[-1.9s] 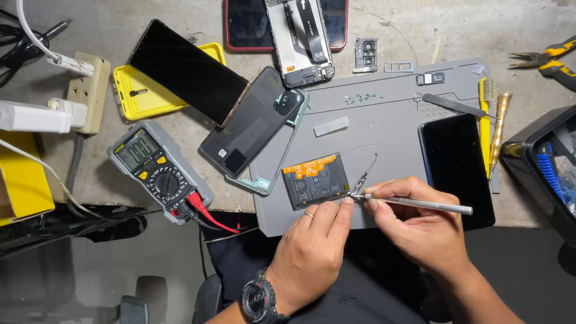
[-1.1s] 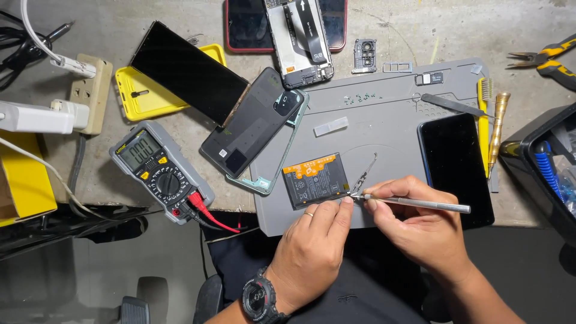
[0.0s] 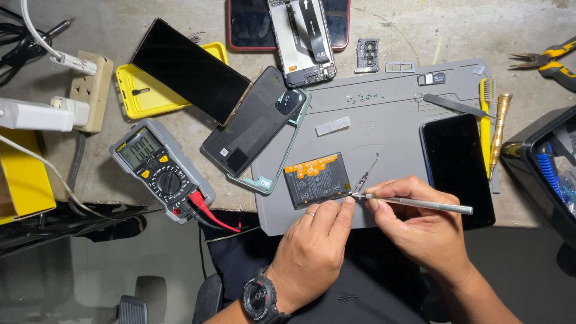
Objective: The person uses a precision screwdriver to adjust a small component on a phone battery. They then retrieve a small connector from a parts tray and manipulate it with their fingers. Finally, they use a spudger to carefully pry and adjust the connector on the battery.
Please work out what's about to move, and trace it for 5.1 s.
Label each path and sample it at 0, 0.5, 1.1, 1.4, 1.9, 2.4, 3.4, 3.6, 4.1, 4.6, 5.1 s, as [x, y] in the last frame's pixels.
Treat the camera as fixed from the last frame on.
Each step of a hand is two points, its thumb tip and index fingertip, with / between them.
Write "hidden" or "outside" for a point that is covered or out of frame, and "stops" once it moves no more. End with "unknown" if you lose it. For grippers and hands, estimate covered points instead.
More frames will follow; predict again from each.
silver precision knife: [413, 202] [425, 199] [421, 197] [421, 197] [418, 199] [417, 199] [415, 199] [416, 199] [428, 190] [441, 85] [418, 49]
left hand: [339, 219]/[349, 197] [339, 217]/[349, 198] [342, 215]/[350, 201] [342, 217]/[352, 199] [341, 216]/[351, 198] [342, 217]/[350, 197] [340, 217]/[349, 198] [341, 217]/[350, 198] [343, 216]/[352, 199] [344, 234]/[326, 245] [354, 233]/[331, 246]
right hand: [372, 202]/[376, 198] [380, 202]/[387, 196] [377, 199]/[383, 194] [377, 199]/[381, 195] [376, 199]/[378, 196] [376, 199]/[377, 197] [375, 199]/[376, 196] [375, 198]/[376, 196] [382, 191]/[386, 187] [460, 111]/[453, 94] [469, 52]/[450, 54]

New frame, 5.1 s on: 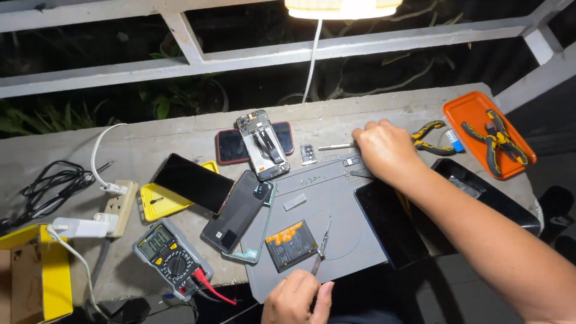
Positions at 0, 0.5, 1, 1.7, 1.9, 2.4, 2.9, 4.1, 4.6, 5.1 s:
blue utility knife: [447, 209] [447, 209] [447, 209] [447, 209] [447, 209] [465, 206] [480, 190] [475, 202] stops
clear plastic parts bags: [472, 208] [472, 208] [472, 208] [480, 200] [484, 203] [472, 189] [485, 183] [463, 190] [466, 185] [487, 192]
left hand: [328, 283]/[313, 300] [337, 277]/[336, 285] [372, 289]/[367, 283] [398, 296]/[394, 289] [394, 296]/[391, 290] [406, 298]/[404, 293] [403, 296]/[401, 289] unknown
right hand: [374, 144]/[364, 146] [364, 236]/[365, 227] [543, 231]/[511, 229] [519, 221]/[497, 204] [516, 230]/[512, 221] [481, 223]/[494, 213] [491, 211]/[499, 190] [497, 249]/[508, 257] [495, 237]/[498, 240] [515, 246]/[522, 248]

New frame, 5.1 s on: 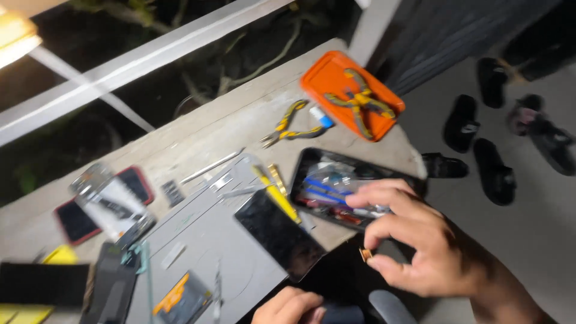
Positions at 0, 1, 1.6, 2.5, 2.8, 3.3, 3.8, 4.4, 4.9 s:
small spool of thin copper wire: [366, 255] [223, 317] [230, 314] [241, 297] [240, 302] [236, 306] [233, 315] outside [228, 309]
left hand: [325, 303]/[322, 300] outside/[219, 313] [232, 322]/[232, 303] [242, 303]/[237, 291] [238, 312]/[234, 300] [228, 312]/[235, 289] [245, 317]/[247, 299] [244, 320]/[245, 302] [220, 313]/[231, 317]
right hand: [370, 249]/[375, 250] outside/[217, 303] [238, 307]/[237, 310] [253, 283]/[254, 286] [256, 288]/[257, 290] [258, 287]/[259, 289] [255, 286]/[257, 286] [255, 280]/[260, 283] [269, 269]/[271, 271]

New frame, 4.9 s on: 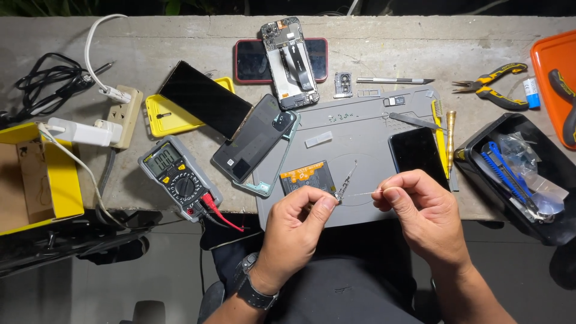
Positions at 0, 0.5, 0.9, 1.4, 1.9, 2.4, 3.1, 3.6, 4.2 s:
left hand: [331, 199]/[335, 209] [317, 202]/[320, 211] [332, 209]/[331, 217] [335, 211]/[339, 219] [336, 207]/[345, 204] [365, 227]/[351, 205] [335, 206]/[340, 213] [345, 216]/[349, 218] [349, 211]/[355, 213]
right hand: [389, 190]/[385, 193] [412, 187]/[409, 188] [363, 205]/[360, 195] [365, 205]/[357, 203] [365, 195]/[357, 200] [369, 197]/[359, 200] [364, 194]/[360, 203] [370, 196]/[365, 204] [371, 203]/[349, 203]

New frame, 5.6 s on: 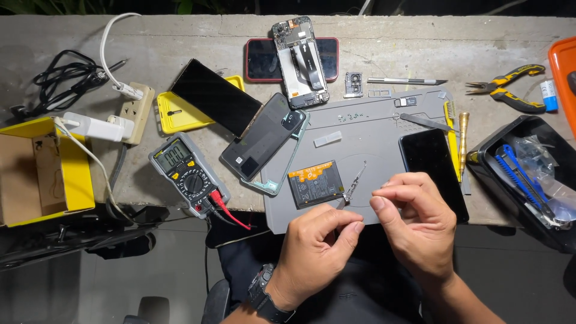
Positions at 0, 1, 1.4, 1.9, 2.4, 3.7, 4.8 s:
left hand: [360, 223]/[361, 225] [327, 202]/[344, 192] [341, 210]/[345, 216] [337, 209]/[337, 218] [340, 211]/[338, 223] [327, 230]/[326, 232] [335, 230]/[330, 233]
right hand: [375, 199]/[377, 195] [355, 210]/[355, 209] [351, 208]/[354, 205] [355, 202]/[359, 189] [351, 200]/[351, 201] [357, 223]/[344, 215] [352, 221]/[347, 223]

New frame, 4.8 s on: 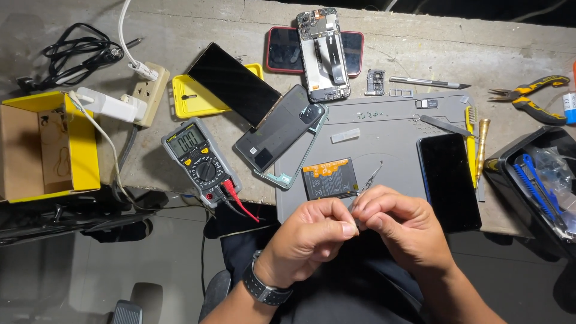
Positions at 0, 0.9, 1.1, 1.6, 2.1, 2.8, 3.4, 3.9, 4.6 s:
left hand: [351, 228]/[346, 230] [358, 215]/[355, 223] [353, 210]/[351, 228] [353, 210]/[353, 218] [364, 223]/[356, 208] [351, 209]/[353, 214] [357, 214]/[359, 212] stops
right hand: [370, 220]/[365, 221] [372, 212]/[369, 214] [374, 213]/[372, 218] [372, 210]/[371, 216] [384, 204]/[382, 209] [389, 205]/[386, 190] [376, 208]/[375, 195] [376, 206]/[373, 207] [377, 211]/[379, 214]

